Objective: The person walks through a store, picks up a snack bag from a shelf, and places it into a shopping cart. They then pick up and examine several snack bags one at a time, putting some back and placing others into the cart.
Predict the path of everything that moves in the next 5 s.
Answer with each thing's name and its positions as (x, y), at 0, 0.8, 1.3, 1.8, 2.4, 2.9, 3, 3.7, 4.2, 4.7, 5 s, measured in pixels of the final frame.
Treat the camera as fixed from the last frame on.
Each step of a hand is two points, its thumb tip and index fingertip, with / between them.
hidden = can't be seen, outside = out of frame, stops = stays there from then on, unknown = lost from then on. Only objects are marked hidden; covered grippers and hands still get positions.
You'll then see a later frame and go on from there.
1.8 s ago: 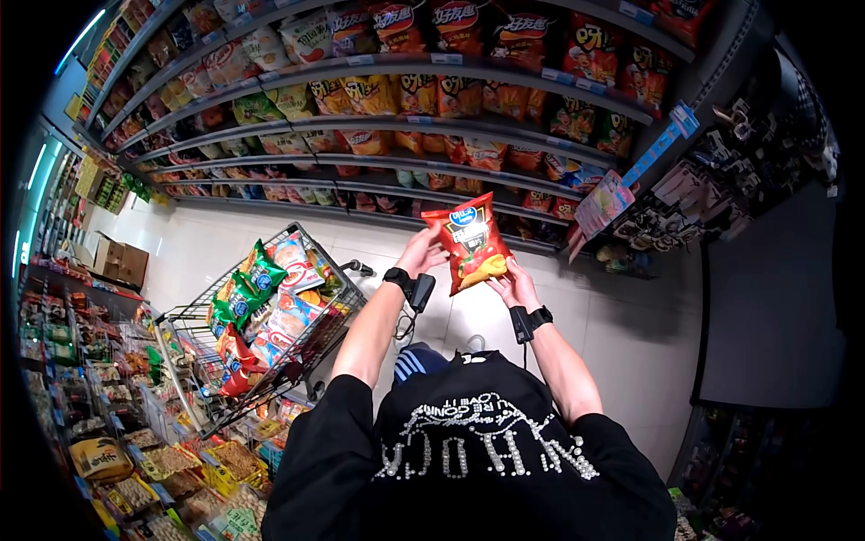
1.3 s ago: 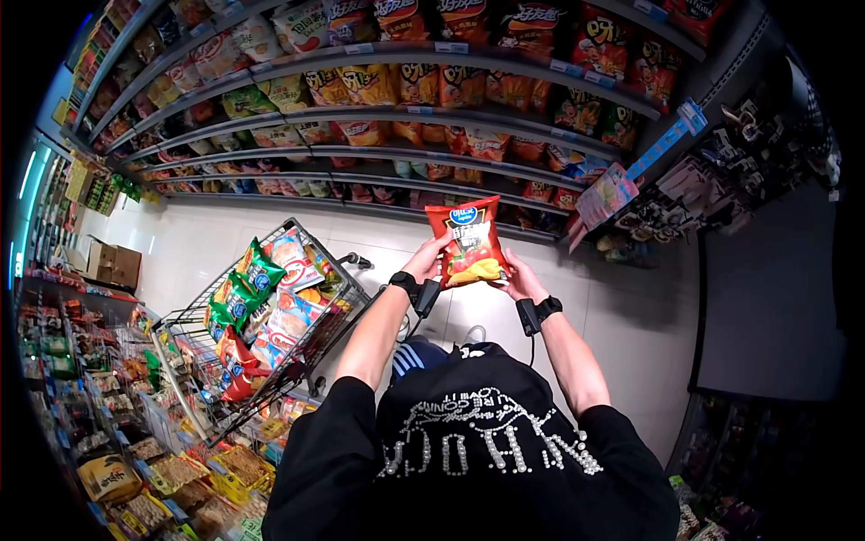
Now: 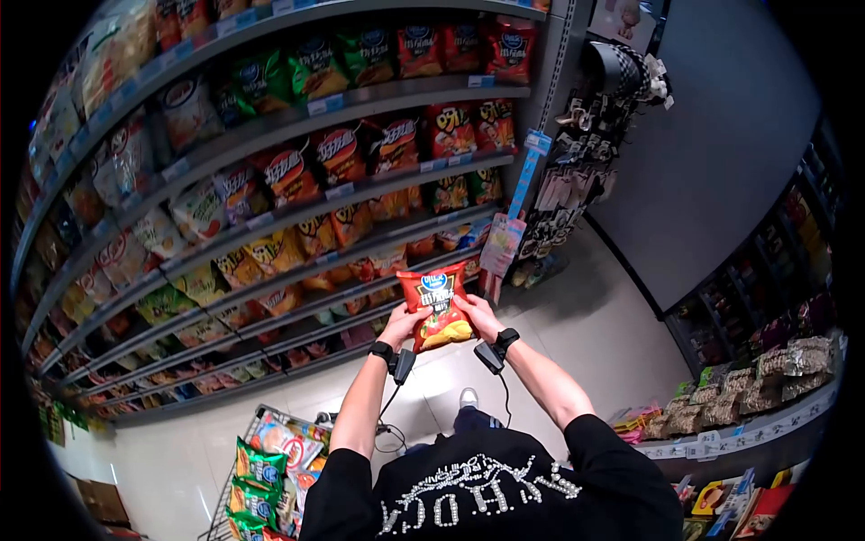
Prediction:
red tomato chip bag: (438, 306) (478, 48) (469, 44) (469, 55) stops
wire shopping cart: (270, 480) (270, 480) (270, 480) (270, 480) (270, 480) (273, 488) (271, 484) (315, 450) (361, 427) (340, 411) (319, 408)
left hand: (431, 307)/(426, 301) (476, 63)/(463, 31) (463, 67)/(461, 38) (477, 84)/(475, 63) (364, 347)/(358, 341) (356, 434)/(354, 432) (356, 427)/(357, 428) (409, 408)/(411, 414) (435, 402)/(440, 401) (410, 408)/(413, 406) (379, 418)/(382, 415)
right hand: (455, 294)/(454, 298) (488, 59)/(498, 34) (487, 66)/(481, 55) (488, 90)/(491, 73) (447, 253)/(445, 244) (433, 375)/(431, 372) (442, 374)/(441, 372) (503, 379)/(502, 381) (489, 378)/(485, 380) (471, 378)/(467, 381) (465, 377)/(462, 379)

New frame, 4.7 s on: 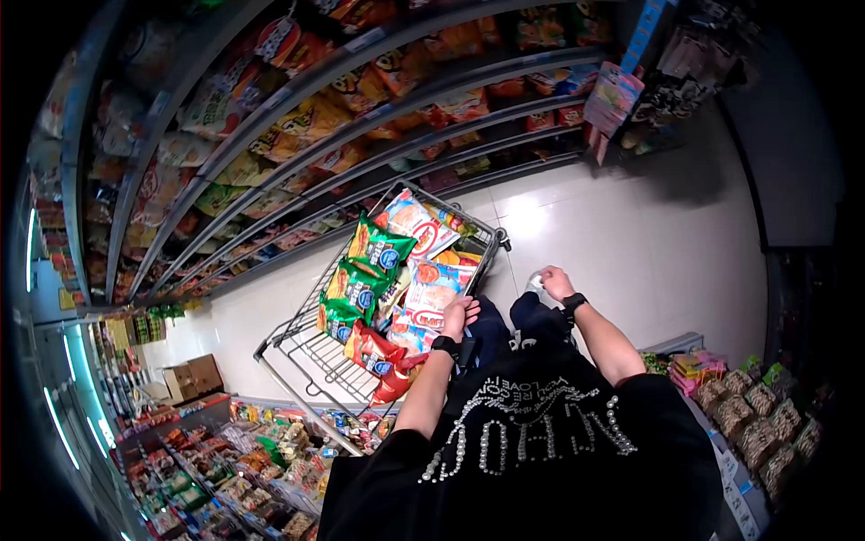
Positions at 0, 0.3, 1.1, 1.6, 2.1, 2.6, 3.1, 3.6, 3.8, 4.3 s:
red tomato chip bag: (396, 381) (396, 381) (343, 379) (341, 355) (380, 284) (449, 231) (492, 185) (478, 178) (477, 186) (487, 189)
wire shopping cart: (383, 304) (360, 297) (335, 315) stops
left hand: (466, 298)/(471, 294) (430, 306)/(435, 300) (398, 357)/(401, 347) (379, 379)/(381, 372) (377, 295)/(380, 287) (441, 236)/(439, 229) (466, 187)/(477, 186) (448, 184)/(461, 181) (443, 192)/(460, 190) (454, 195)/(462, 188)
right hand: (545, 271)/(540, 271) (540, 264)/(537, 264) (367, 368)/(363, 357) (362, 335)/(355, 326) (415, 275)/(413, 267) (472, 211)/(471, 212) (517, 171)/(510, 172) (508, 165)/(496, 164) (503, 172)/(492, 172) (512, 177)/(500, 177)

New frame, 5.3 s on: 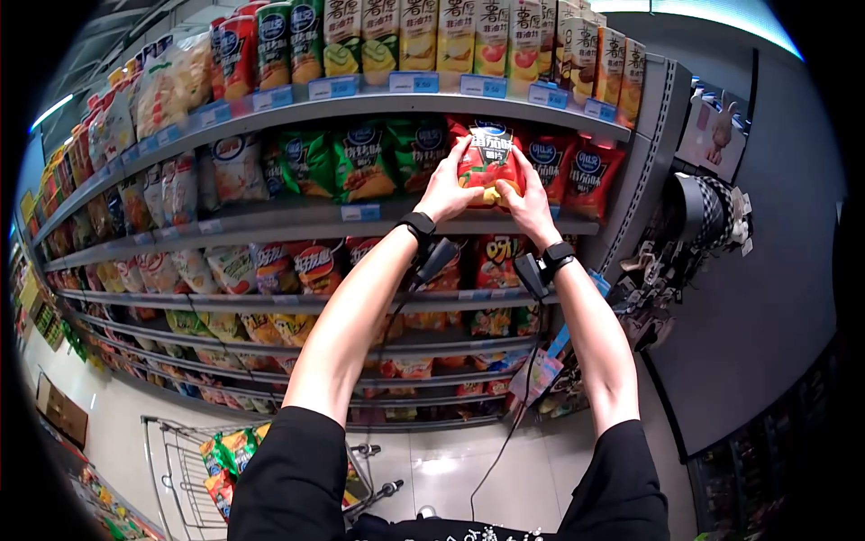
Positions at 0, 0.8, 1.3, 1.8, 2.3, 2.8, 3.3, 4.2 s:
wire shopping cart: (230, 480) (230, 480) (230, 480) (230, 480) (270, 479) (296, 479) (299, 482) (260, 484)
left hand: (480, 184)/(469, 136) (469, 200)/(457, 175) (395, 420)/(393, 414) (316, 481)/(319, 478) (320, 483)/(323, 483) (305, 464)/(311, 463) (279, 479)/(282, 482) (267, 501)/(271, 501)
right hand: (500, 181)/(516, 145) (489, 224)/(496, 216) (418, 406)/(417, 391) (443, 462)/(444, 461) (391, 454)/(389, 453) (374, 462)/(375, 459) (339, 474)/(339, 473) (301, 481)/(305, 480)

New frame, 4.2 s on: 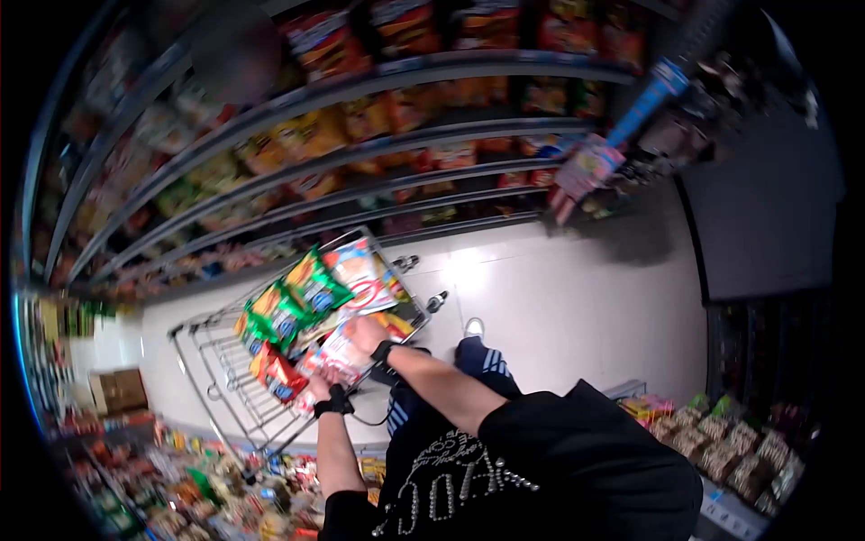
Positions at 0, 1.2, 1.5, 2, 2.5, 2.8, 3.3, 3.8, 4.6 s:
red tomato chip bag: (277, 373) (272, 378) (286, 346) (418, 237) (489, 214) (499, 206) (504, 199) (510, 193) (580, 54)
left hand: (316, 363)/(320, 360) (275, 391)/(286, 380) (280, 355)/(287, 350) (394, 243)/(399, 232) (479, 201)/(473, 195) (480, 183)/(485, 183) (472, 191)/(485, 188) (475, 187)/(487, 184) (591, 73)/(550, 32)
right hand: (349, 326)/(353, 324) (266, 365)/(270, 352) (282, 331)/(290, 316) (448, 230)/(441, 219) (531, 204)/(514, 196) (522, 203)/(511, 201) (531, 197)/(520, 193) (538, 193)/(528, 190) (609, 67)/(596, 60)

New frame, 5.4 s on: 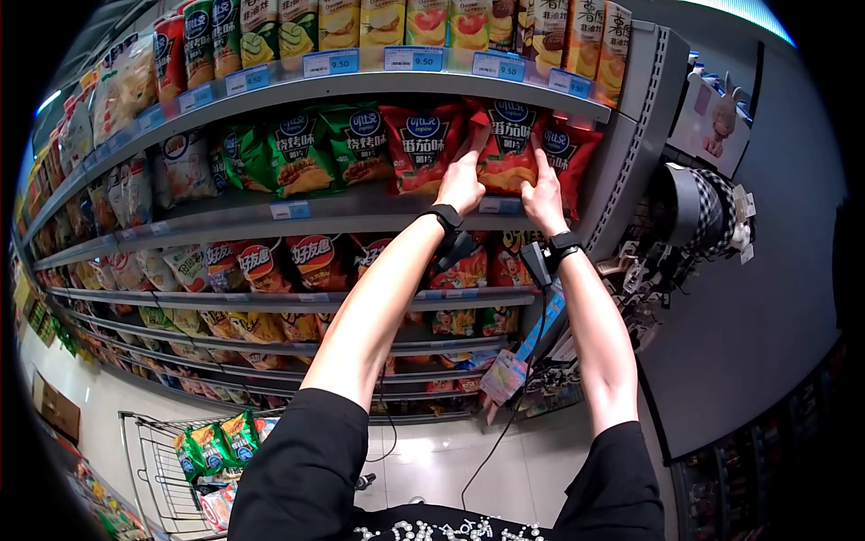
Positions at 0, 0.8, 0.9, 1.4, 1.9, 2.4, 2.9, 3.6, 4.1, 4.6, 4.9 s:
green barbecue chip bag: (241, 437) (241, 437) (241, 437) (241, 437) (241, 437) (241, 437) (241, 437) (241, 438) (230, 429) (245, 433) (277, 439)
wire shopping cart: (200, 473) (200, 473) (200, 473) (200, 473) (200, 473) (200, 473) (203, 474) (170, 445) stops
left hand: (473, 178)/(479, 134) (490, 185)/(483, 165) (479, 191)/(475, 183) (473, 208)/(466, 196) (396, 343)/(397, 337) (273, 502)/(277, 498) (240, 494)/(247, 490) (230, 458)/(234, 455) (220, 432)/(230, 437) (245, 440)/(248, 434) (285, 453)/(280, 446)
right hand: (525, 178)/(536, 138) (521, 190)/(537, 167) (520, 188)/(535, 169) (520, 205)/(536, 181) (457, 326)/(465, 305) (368, 451)/(367, 448) (296, 468)/(296, 465) (252, 446)/(265, 438) (234, 433)/(247, 428) (253, 428)/(262, 424) (279, 437)/(283, 431)

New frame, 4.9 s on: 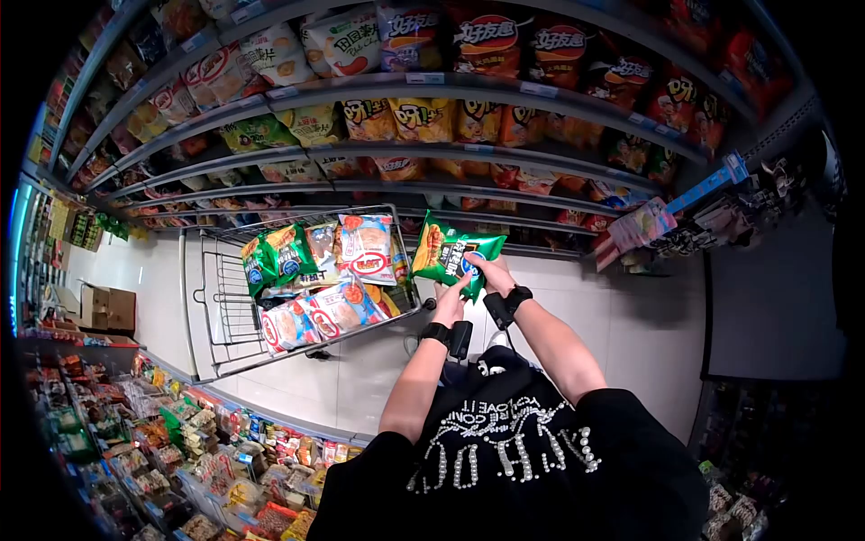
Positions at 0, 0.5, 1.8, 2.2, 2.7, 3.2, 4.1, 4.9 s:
green barbecue chip bag: (457, 256) (513, 254) (559, 216) (554, 218) (550, 220) (555, 219) outside outside
left hand: (469, 273)/(450, 266) (473, 247)/(459, 240) (522, 233)/(520, 227) (515, 240)/(517, 229) (511, 240)/(513, 231) (520, 240)/(519, 233) (652, 7)/outside (626, 27)/(620, 10)
right hand: (467, 253)/(466, 246) (534, 246)/(526, 239) (590, 202)/(583, 199) (583, 199)/(574, 201) (581, 200)/(574, 202) (584, 197)/(576, 200) (674, 30)/(693, 2) (657, 53)/(661, 29)

